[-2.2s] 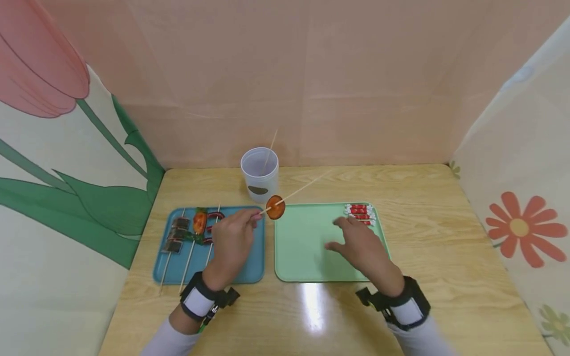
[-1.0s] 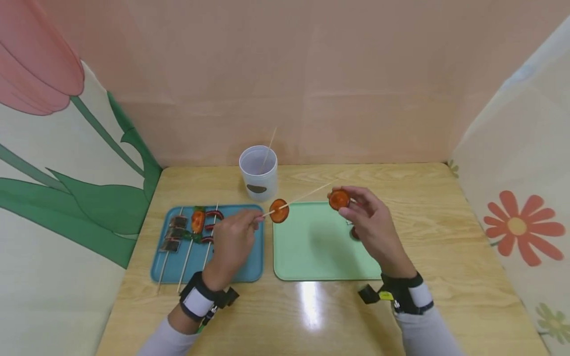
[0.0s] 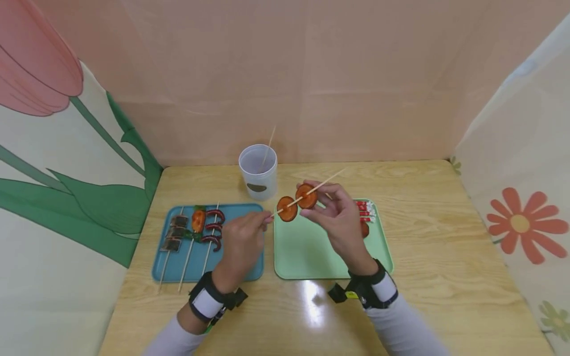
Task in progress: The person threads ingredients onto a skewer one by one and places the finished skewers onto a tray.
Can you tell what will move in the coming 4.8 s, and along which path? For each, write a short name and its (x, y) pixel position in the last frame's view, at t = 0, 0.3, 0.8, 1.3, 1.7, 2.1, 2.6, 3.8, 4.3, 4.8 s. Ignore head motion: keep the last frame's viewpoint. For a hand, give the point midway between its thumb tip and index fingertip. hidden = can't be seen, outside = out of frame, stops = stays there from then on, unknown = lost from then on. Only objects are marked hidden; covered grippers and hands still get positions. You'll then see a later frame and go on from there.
wooden skewer: (307, 194) (305, 193) (286, 190) (287, 193) (300, 201) (300, 201) (294, 204) (250, 223) (228, 233) (226, 233)
round orange slice: (287, 209) (280, 211) (269, 209) (267, 211) (270, 214) (271, 214) (268, 215) (242, 226) (226, 242) (226, 246)
round orange slice: (306, 196) (300, 200) (288, 198) (286, 200) (289, 204) (290, 204) (288, 206) (254, 211) (231, 227) (229, 232)
round orange slice: (364, 229) (364, 229) (360, 227) (358, 194) (348, 178) (339, 179) (314, 193) (268, 196) (236, 213) (234, 217)
left hand: (285, 215) (285, 213) (275, 213) (273, 214) (273, 217) (272, 216) (270, 217) (246, 235) (235, 253) (235, 262)
right hand: (325, 199) (325, 201) (374, 231) (369, 193) (365, 173) (357, 174) (329, 188) (296, 213) (277, 228) (278, 229)

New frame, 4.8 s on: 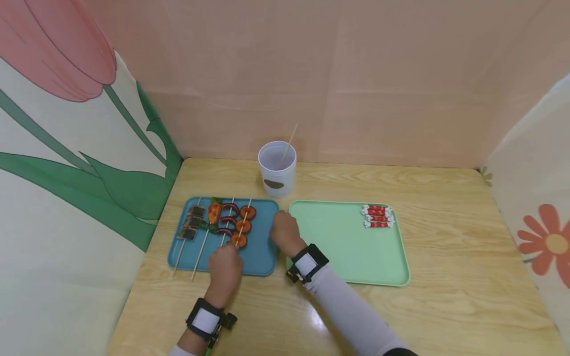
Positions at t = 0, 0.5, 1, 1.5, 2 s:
left hand: (247, 257) (248, 255) (251, 242) (262, 191) (291, 152)
right hand: (292, 227) (292, 228) (292, 229) (297, 206) (297, 176)

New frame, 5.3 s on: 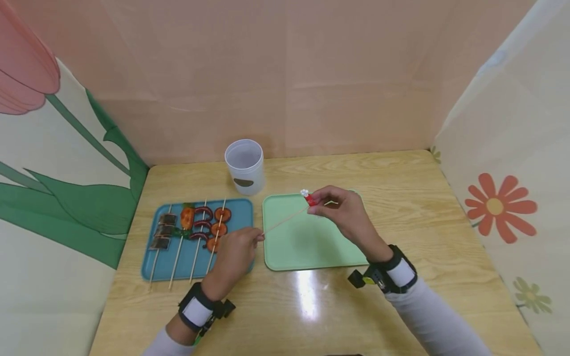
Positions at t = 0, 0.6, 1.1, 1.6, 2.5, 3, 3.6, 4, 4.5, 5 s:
wooden skewer: (289, 217) (293, 219) (267, 216) (265, 213) (286, 215) (287, 214) (287, 213) (291, 210) (260, 213) (254, 210)
red and white toy rib: (311, 201) (281, 219) (261, 219) (256, 219) (274, 219) (274, 219) (274, 218) (278, 214) (254, 215) (246, 216)
red and white toy rib: (343, 205) (343, 205) (343, 205) (343, 209) (315, 192) (310, 195) (301, 200) (283, 211) (259, 211) (250, 213)
left hand: (278, 236) (283, 233) (262, 230) (259, 231) (277, 231) (276, 230) (274, 228) (280, 226) (256, 227) (249, 229)
right hand: (324, 205) (295, 224) (352, 207) (364, 209) (331, 193) (324, 196) (317, 201) (298, 214) (349, 199) (361, 199)

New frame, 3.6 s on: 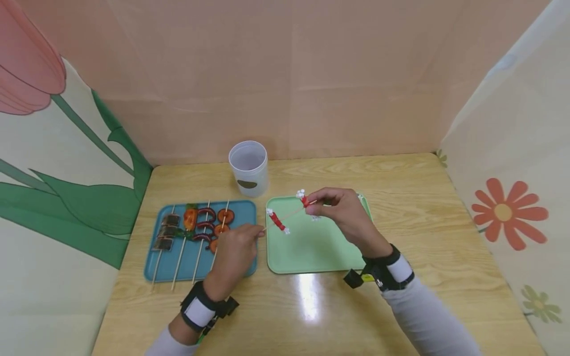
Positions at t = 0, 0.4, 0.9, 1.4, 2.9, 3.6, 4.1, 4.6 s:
wooden skewer: (290, 216) (295, 213) (263, 216) (257, 212) (282, 215) (281, 214) (287, 212) (291, 213)
red and white toy rib: (278, 221) (282, 217) (258, 217) (249, 218) (273, 223) (269, 221) (276, 218) (279, 218)
red and white toy rib: (306, 204) (287, 214) (263, 213) (254, 216) (278, 221) (275, 219) (281, 216) (284, 216)
red and white toy rib: (345, 202) (345, 202) (345, 202) (345, 204) (310, 198) (298, 201) (293, 204) (289, 213)
left hand: (278, 231) (284, 229) (260, 230) (252, 232) (274, 235) (271, 232) (275, 230) (277, 230)
right hand: (322, 205) (302, 217) (353, 202) (366, 202) (323, 203) (313, 207) (308, 210) (303, 216)

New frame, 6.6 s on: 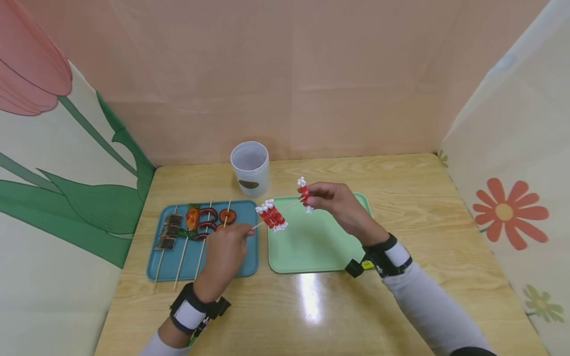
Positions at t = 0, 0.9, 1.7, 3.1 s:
wooden skewer: (275, 215) (275, 215) (283, 216) (233, 227)
red and white toy rib: (268, 219) (267, 219) (272, 219) (234, 232)
red and white toy rib: (272, 216) (271, 217) (277, 216) (235, 228)
red and white toy rib: (276, 213) (275, 214) (281, 214) (236, 225)
red and white toy rib: (305, 195) (303, 195) (287, 210) (236, 221)
left hand: (267, 231) (267, 231) (273, 231) (248, 250)
right hand: (319, 197) (316, 200) (301, 214) (273, 236)

